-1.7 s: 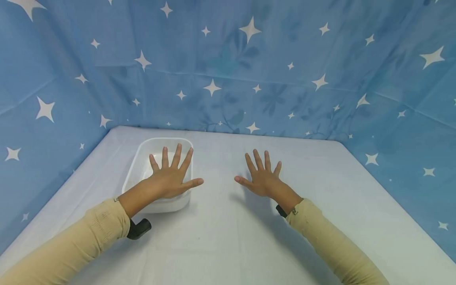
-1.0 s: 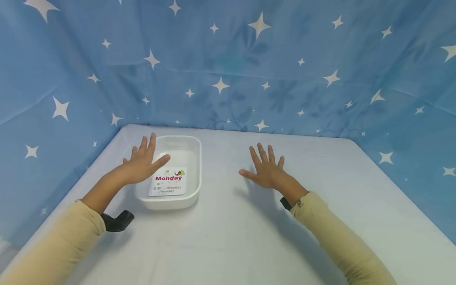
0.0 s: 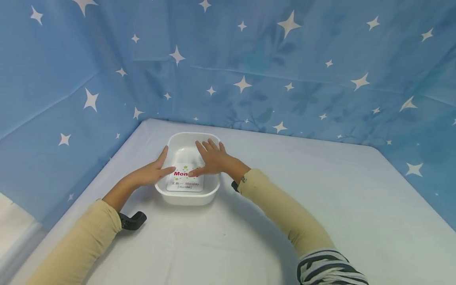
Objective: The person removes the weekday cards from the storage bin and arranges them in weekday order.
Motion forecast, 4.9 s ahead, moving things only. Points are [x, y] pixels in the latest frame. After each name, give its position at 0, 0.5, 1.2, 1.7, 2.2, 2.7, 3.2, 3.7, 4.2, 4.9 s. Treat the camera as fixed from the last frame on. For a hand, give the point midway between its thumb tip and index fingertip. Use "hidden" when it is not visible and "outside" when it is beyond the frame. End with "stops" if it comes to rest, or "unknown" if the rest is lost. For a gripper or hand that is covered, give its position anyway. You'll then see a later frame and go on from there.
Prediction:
Monday flashcard: [185, 178] [185, 177] [185, 169] [195, 148] [223, 139] [241, 140] [240, 150] [238, 155] [238, 157] [240, 160]
right hand: [196, 158] [194, 170] [195, 154] [208, 138] [239, 130] [256, 132] [253, 140] [250, 145] [250, 147] [252, 152]

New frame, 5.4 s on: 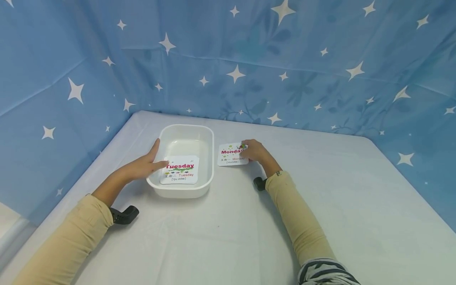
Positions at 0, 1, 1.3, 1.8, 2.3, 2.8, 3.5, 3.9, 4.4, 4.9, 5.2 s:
Tuesday flashcard: [180, 169] [180, 169] [180, 169] [180, 169] [180, 169] [180, 169] [180, 169] [180, 169] [178, 170] [177, 164] [180, 160]
right hand: [245, 148] [244, 151] [244, 151] [243, 150] [235, 146] [216, 134] [186, 158] [188, 163] [187, 164] [185, 156] [187, 146]

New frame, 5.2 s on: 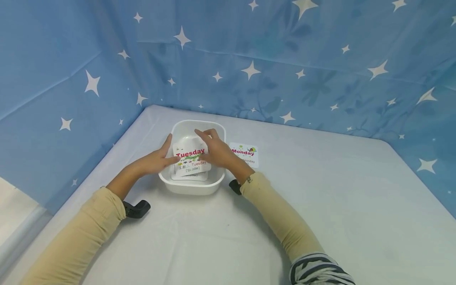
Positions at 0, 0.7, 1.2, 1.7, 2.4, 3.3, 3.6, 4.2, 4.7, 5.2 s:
Tuesday flashcard: [192, 157] [199, 143] [214, 145] [240, 140] [270, 146] [280, 152] [281, 153] [282, 156] stops
right hand: [200, 143] [211, 130] [228, 132] [254, 129] [284, 135] [293, 139] [293, 141] [294, 144] [293, 148] [292, 150]

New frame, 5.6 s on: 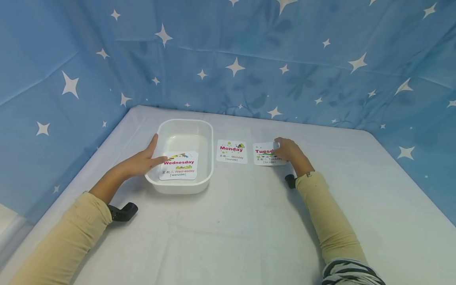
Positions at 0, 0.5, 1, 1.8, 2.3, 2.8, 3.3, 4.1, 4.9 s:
right hand: [278, 146] [279, 147] [280, 147] [280, 147] [280, 148] [280, 148] [277, 146] [199, 139] [191, 158]

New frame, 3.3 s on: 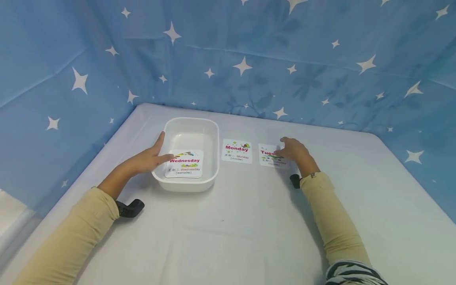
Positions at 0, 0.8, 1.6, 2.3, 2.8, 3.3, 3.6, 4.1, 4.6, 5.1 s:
Wednesday flashcard: [185, 164] [185, 164] [185, 164] [184, 162] [183, 157] [186, 145] [191, 134] [223, 124] [271, 132] [301, 146]
right hand: [283, 146] [206, 138] [197, 156] [193, 156] [191, 150] [195, 136] [201, 125] [236, 114] [285, 121] [316, 134]

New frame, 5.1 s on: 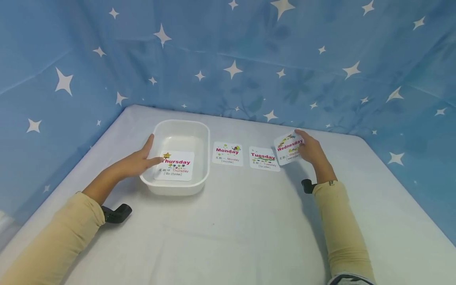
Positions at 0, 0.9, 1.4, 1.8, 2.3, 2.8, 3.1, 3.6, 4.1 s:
Wednesday flashcard: [290, 148] [296, 155] [297, 159] stops
right hand: [304, 136] [307, 144] [308, 149] [308, 152] [309, 153] [308, 156] [307, 158] [303, 153] [251, 131]

